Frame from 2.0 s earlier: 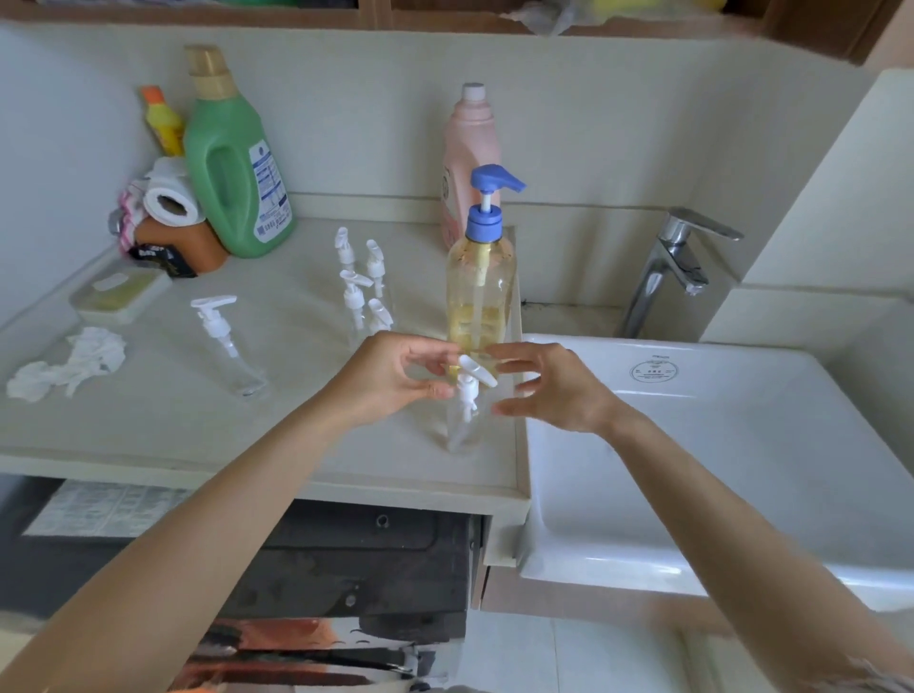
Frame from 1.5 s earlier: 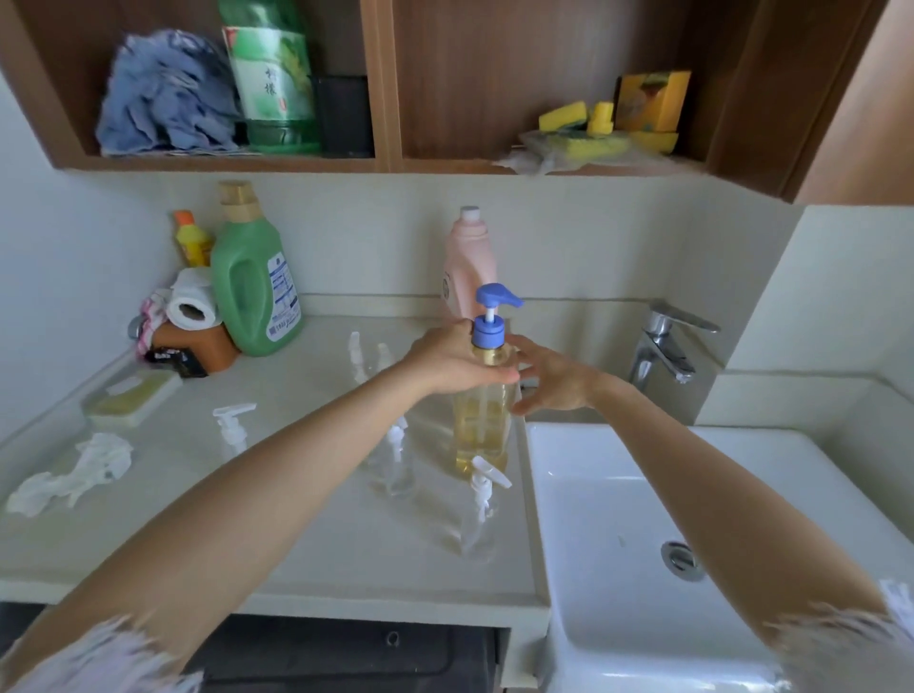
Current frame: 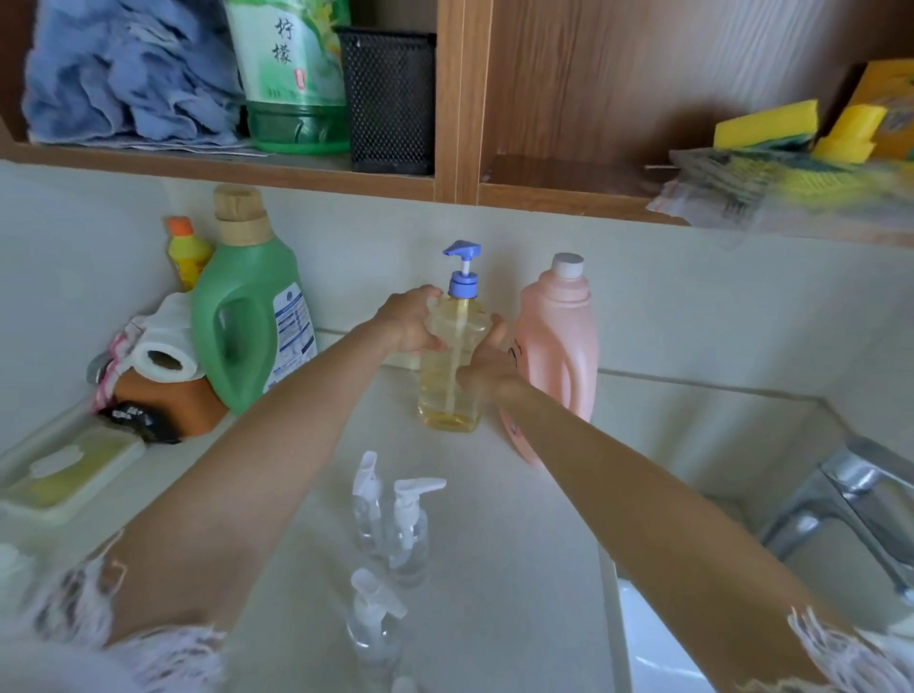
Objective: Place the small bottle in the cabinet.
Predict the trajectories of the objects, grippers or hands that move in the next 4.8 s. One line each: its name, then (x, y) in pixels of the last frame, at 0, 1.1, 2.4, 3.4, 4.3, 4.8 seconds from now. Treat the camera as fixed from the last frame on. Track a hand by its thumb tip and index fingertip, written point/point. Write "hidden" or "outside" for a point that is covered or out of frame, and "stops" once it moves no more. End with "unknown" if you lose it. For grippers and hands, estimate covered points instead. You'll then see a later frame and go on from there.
small clear bottle with white pump: outside outside (724, 47) (528, 88) (533, 77) (533, 77)
small clear bottle with white pump: (406, 684) (406, 684) (634, 70) (514, 65) (513, 97) (513, 97)
left hand: (448, 347)/(444, 299) (375, 506)/(363, 443) (724, 102)/(679, 18) (513, 118)/(511, 47) (430, 420)/(408, 356) (387, 631)/(339, 554)
right hand: (463, 373)/(497, 316) (560, 631)/(511, 640) (665, 106)/(707, 59) (549, 124)/(548, 107) (511, 379)/(501, 355) (441, 552)/(435, 488)

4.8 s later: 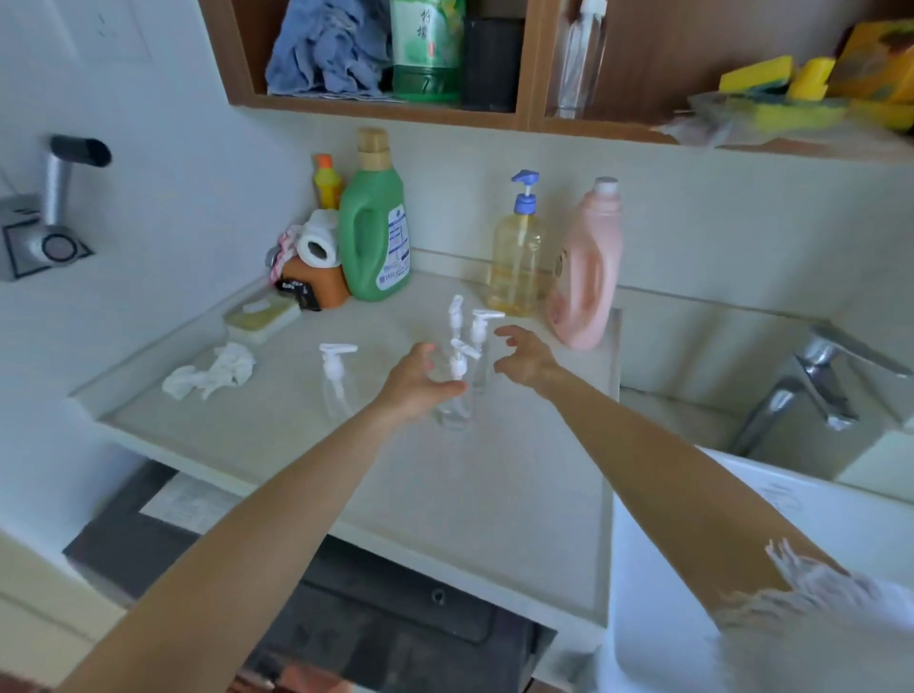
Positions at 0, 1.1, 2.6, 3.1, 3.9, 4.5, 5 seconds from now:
small clear bottle with white pump: (454, 389) (532, 136) (573, 54) (568, 47) stops
small clear bottle with white pump: (480, 353) (577, 125) (591, 48) (605, 33) hidden hidden hidden
small clear bottle with white pump: (456, 320) (456, 320) (456, 320) (456, 320) (448, 346) (414, 374) (568, 138)
small clear bottle with white pump: (338, 386) (338, 386) (338, 386) (338, 386) (338, 386) (357, 387) (530, 123)
left hand: (465, 385)/(436, 351) (552, 143)/(554, 122) (577, 71)/(571, 7) (564, 108)/(548, 70) (352, 372)/(287, 324) (376, 403)/(372, 390) (547, 140)/(542, 115)
right hand: (498, 364)/(497, 332) (566, 163)/(565, 123) (592, 80)/(595, 60) (610, 90)/(601, 62) (444, 353)/(455, 327) (401, 390)/(413, 368) (554, 157)/(559, 121)

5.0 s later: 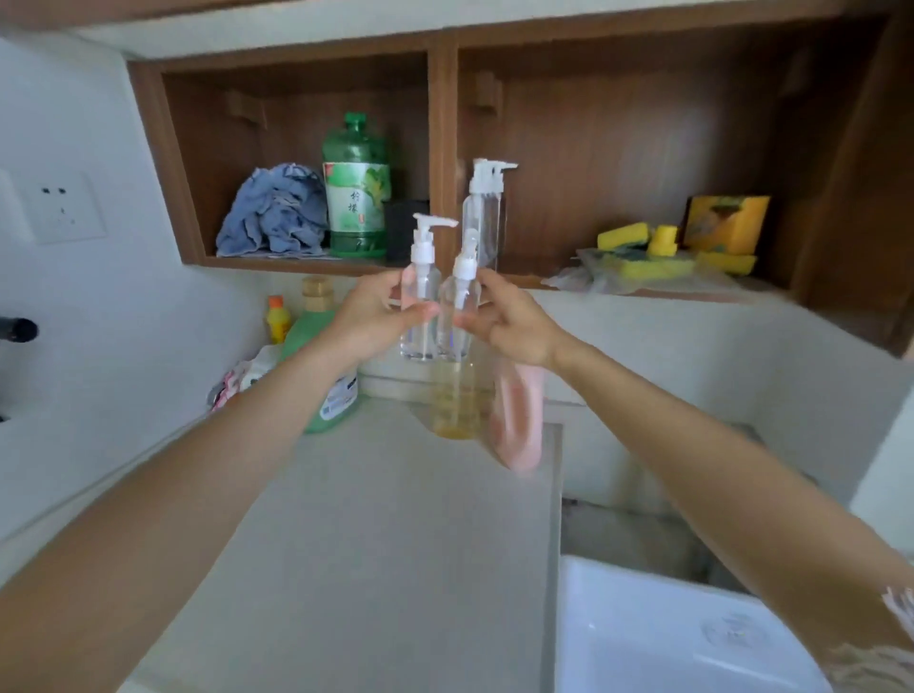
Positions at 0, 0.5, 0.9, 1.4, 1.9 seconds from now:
small clear bottle with white pump: (460, 303) (561, 202) (541, 222) (520, 217) (520, 213)
small clear bottle with white pump: (420, 297) (538, 204) (522, 223) (513, 221) (514, 221)
left hand: (438, 308)/(435, 286) (553, 201)/(540, 209) (538, 234)/(518, 227) (506, 235)/(511, 220) (521, 248)/(519, 226)
right hand: (449, 319)/(454, 287) (556, 201)/(556, 198) (533, 233)/(532, 219) (524, 234)/(518, 230) (535, 186)/(531, 207)

